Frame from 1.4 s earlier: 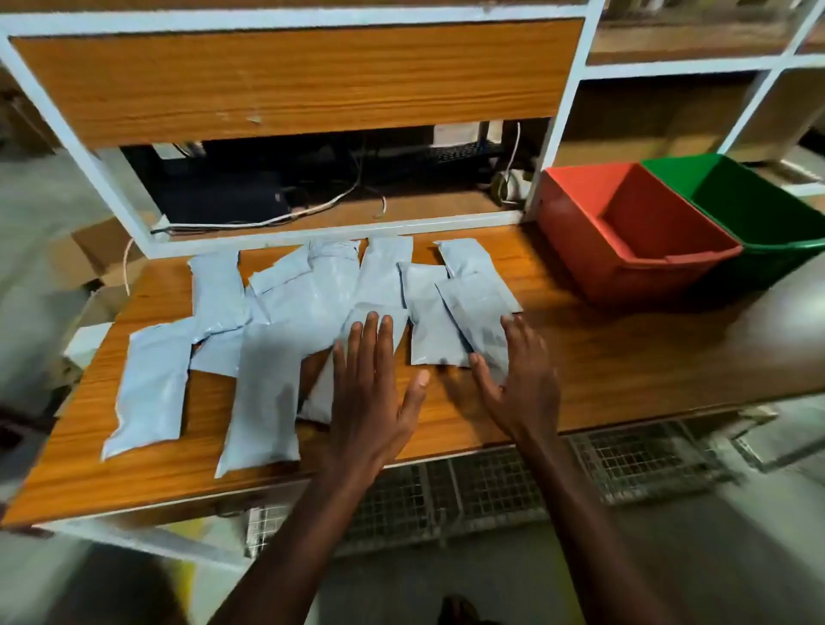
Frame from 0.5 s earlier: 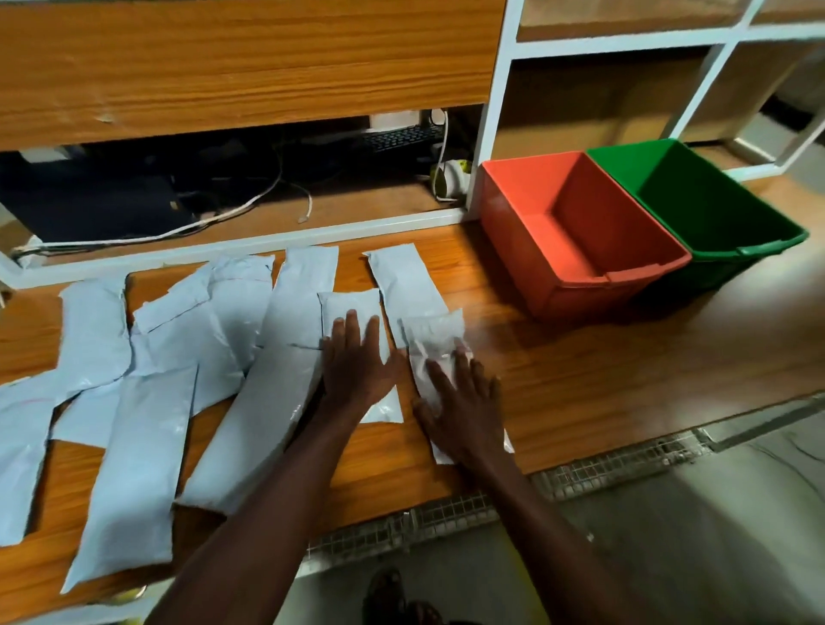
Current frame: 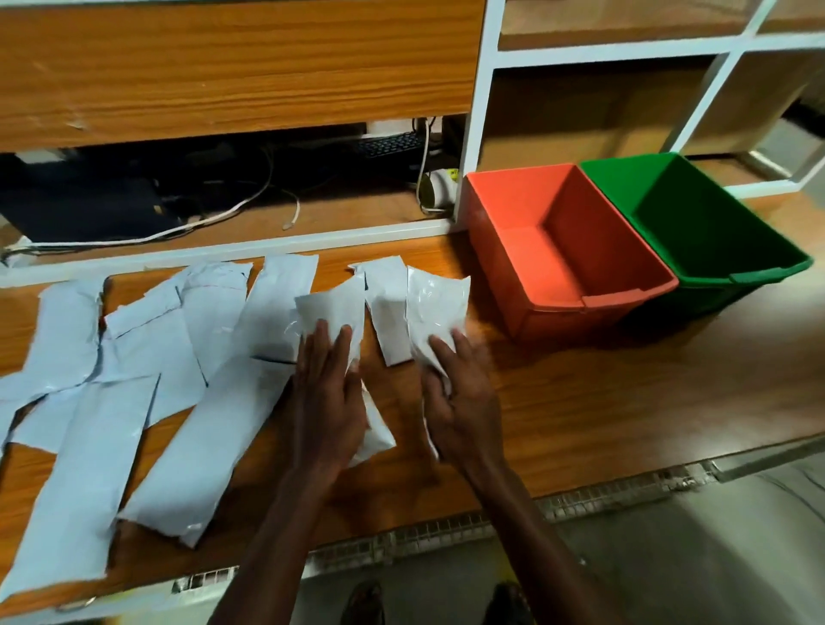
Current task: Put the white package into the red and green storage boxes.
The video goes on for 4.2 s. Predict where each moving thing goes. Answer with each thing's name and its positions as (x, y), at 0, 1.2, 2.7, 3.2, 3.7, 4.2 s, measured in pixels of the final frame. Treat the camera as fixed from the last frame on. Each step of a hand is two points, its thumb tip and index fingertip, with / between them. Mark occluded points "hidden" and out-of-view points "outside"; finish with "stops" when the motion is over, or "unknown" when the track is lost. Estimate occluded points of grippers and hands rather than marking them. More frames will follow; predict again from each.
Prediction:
white package: (342, 367) (520, 256) stops
white package: (441, 348) (549, 239) (549, 251) stops
white package: (389, 307) (389, 307) (389, 307) (393, 304) (400, 314) (393, 340)
white package: (209, 448) (209, 448) (209, 448) (233, 445) (269, 439) (291, 420)
left hand: (356, 363)/(347, 325) (531, 252)/(516, 227) (347, 408)/(303, 371) (249, 426)/(239, 379) (280, 425)/(256, 379) (294, 400)/(273, 364)
right hand: (428, 371)/(433, 334) (539, 254)/(540, 236) (403, 379)/(398, 338) (361, 324)/(375, 293) (374, 333)/(384, 303) (366, 353)/(377, 321)

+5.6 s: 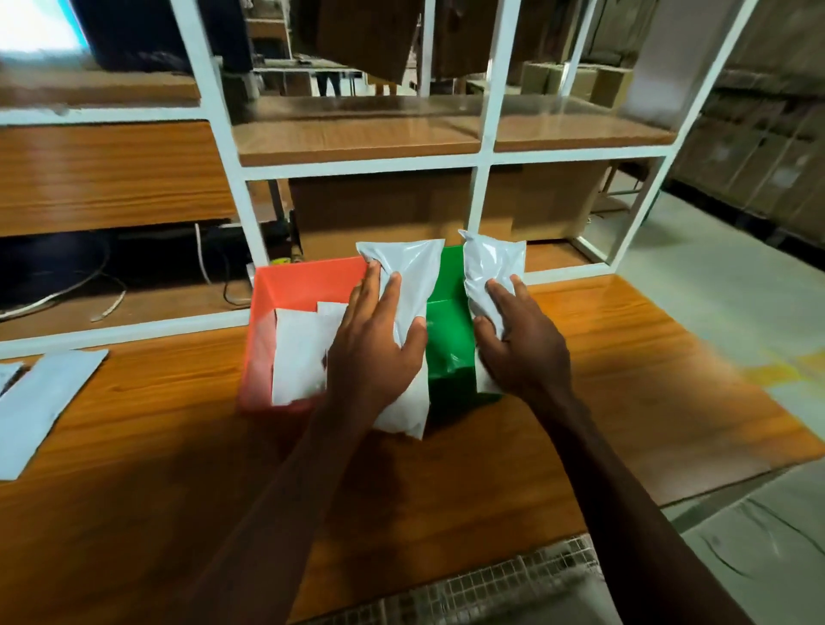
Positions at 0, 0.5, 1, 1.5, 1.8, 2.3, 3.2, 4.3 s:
white package: (494, 309) (468, 294) (448, 332) (465, 326) stops
white package: (400, 335) (433, 306) (415, 336) (431, 334) (418, 330) stops
left hand: (417, 319)/(394, 273) (448, 294)/(427, 274) (432, 315)/(412, 304) (445, 302)/(422, 295) (418, 328)/(399, 302) outside/(89, 593) outside outside
right hand: (479, 316)/(491, 279) (467, 296)/(467, 281) (450, 339)/(446, 315) (463, 300)/(459, 283) (463, 322)/(457, 307) (223, 567)/(234, 494) outside outside

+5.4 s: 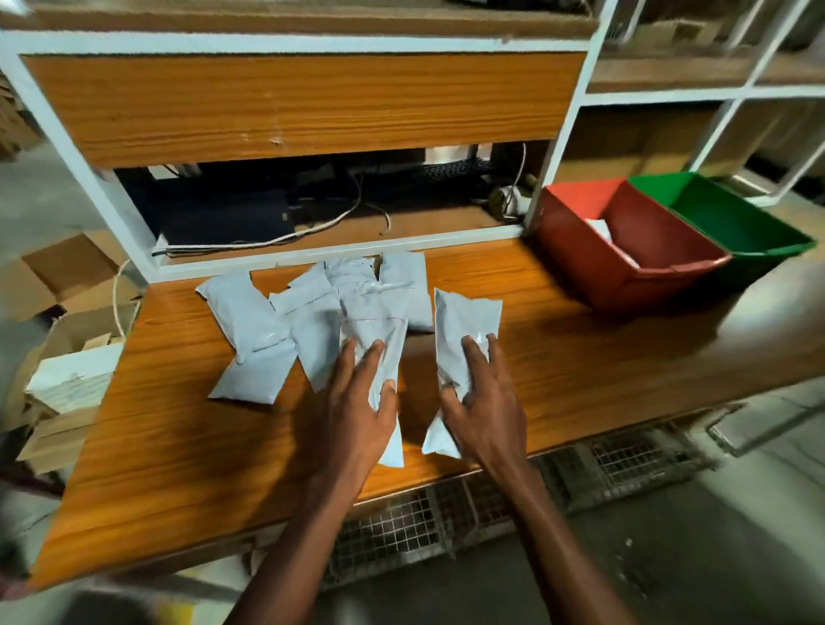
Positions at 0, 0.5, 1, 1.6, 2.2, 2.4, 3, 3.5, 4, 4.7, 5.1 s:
white package: (374, 374) (541, 317) (632, 226) (617, 218) (591, 248) (605, 243) stops
white package: (462, 371) (613, 325) (691, 237) (633, 225) (611, 253) (627, 246) stops
white package: (313, 329) (313, 329) (313, 329) (313, 329) (313, 329) (313, 329) (313, 329) (313, 329) (313, 329) (326, 333) (337, 331)
left hand: (394, 384)/(382, 343) (562, 329)/(536, 294) (643, 235)/(625, 201) (640, 223)/(613, 208) (608, 253)/(595, 246) (620, 237)/(604, 223) (613, 253)/(583, 233) (459, 338)/(426, 318) (357, 336)/(326, 315) (269, 289)/(240, 276) (271, 304)/(256, 276)
right hand: (442, 381)/(467, 334) (614, 332)/(631, 289) (702, 242)/(709, 207) (643, 223)/(640, 203) (620, 251)/(613, 252) (640, 222)/(629, 226) (631, 244)/(615, 229) (487, 327)/(479, 297) (388, 328)/(387, 300) (289, 341)/(297, 312) (316, 340)/(320, 325)

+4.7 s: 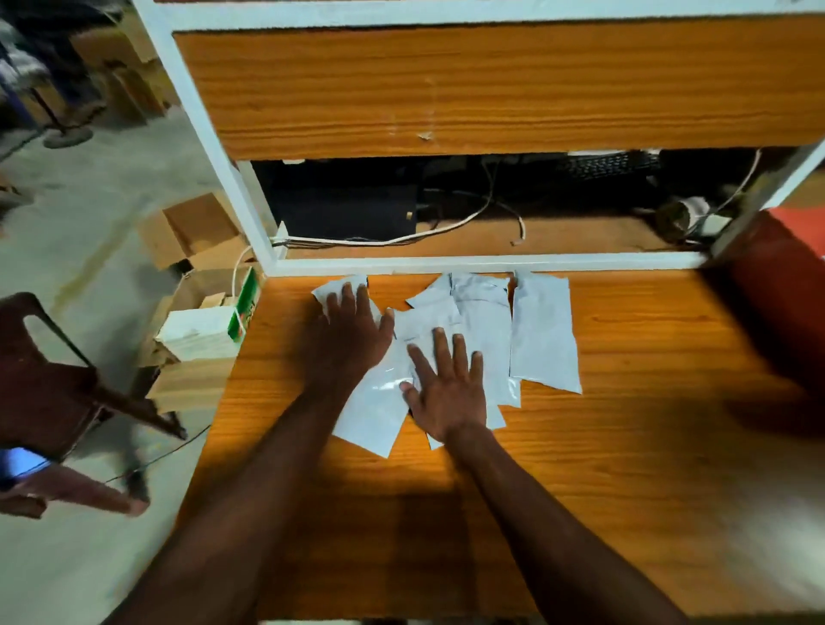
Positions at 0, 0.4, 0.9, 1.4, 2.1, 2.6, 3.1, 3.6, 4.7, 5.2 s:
white package: (348, 322) (353, 325) (418, 326) (635, 391) outside outside outside outside outside outside
white package: (445, 370) (455, 366) (510, 346) (765, 426) outside outside outside outside hidden hidden
left hand: (390, 311)/(359, 288) (386, 321)/(373, 286) (441, 321)/(439, 275) (681, 389)/(695, 326) outside outside outside outside outside (702, 453)/(643, 407)
right hand: (406, 379)/(416, 341) (433, 379)/(438, 359) (494, 352)/(499, 331) (772, 441)/(758, 408) outside outside outside outside outside (717, 433)/(692, 375)

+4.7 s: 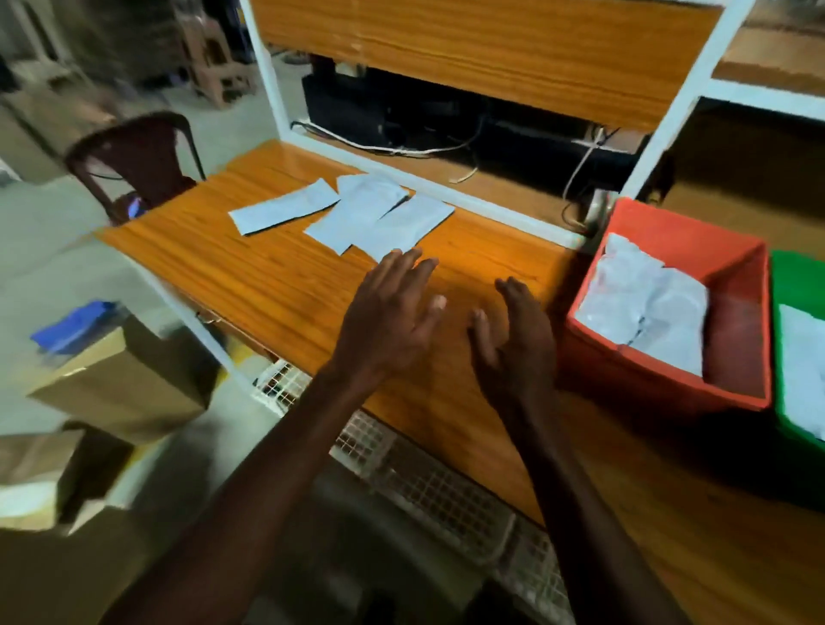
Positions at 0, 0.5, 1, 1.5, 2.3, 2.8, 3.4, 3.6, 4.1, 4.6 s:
white package: (357, 214) (357, 214) (365, 210) (373, 232) (394, 225) (489, 319) (644, 271) (653, 261) (612, 290) (632, 265)
white package: (405, 227) (405, 227) (404, 226) (419, 245) (437, 263) (543, 415) (740, 358) (715, 300) (674, 322) (684, 311)
left hand: (439, 297)/(429, 261) (334, 259)/(333, 230) (342, 216)/(343, 192) (352, 231)/(360, 216) (370, 229)/(384, 214) (455, 342)/(483, 314) (644, 293)/(662, 261) (681, 262)/(689, 237) (659, 297)/(653, 269) (513, 313)/(512, 298)
right hand: (480, 310)/(498, 286) (360, 261)/(389, 238) (359, 216)/(386, 209) (367, 234)/(388, 234) (386, 258)/(408, 249) (471, 413)/(509, 401) (692, 376)/(723, 359) (704, 309)/(705, 304) (659, 306)/(676, 293) (545, 320)/(552, 312)

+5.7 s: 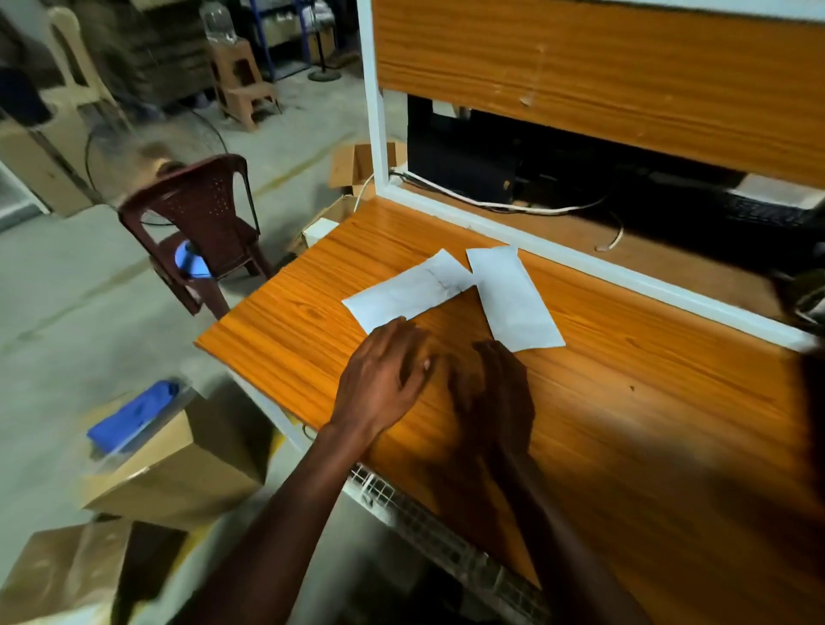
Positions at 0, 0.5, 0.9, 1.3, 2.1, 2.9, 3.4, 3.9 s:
white package: (409, 292) (418, 298) (412, 295) (456, 331) outside outside outside outside
white package: (513, 298) (514, 303) (516, 336) (553, 400) outside outside outside outside
left hand: (425, 358)/(416, 329) (431, 309)/(442, 288) (428, 304)/(441, 293) (473, 339)/(488, 329) outside outside outside outside
right hand: (459, 371)/(478, 346) (474, 297)/(485, 277) (475, 319)/(495, 304) (517, 367)/(541, 359) outside outside outside outside

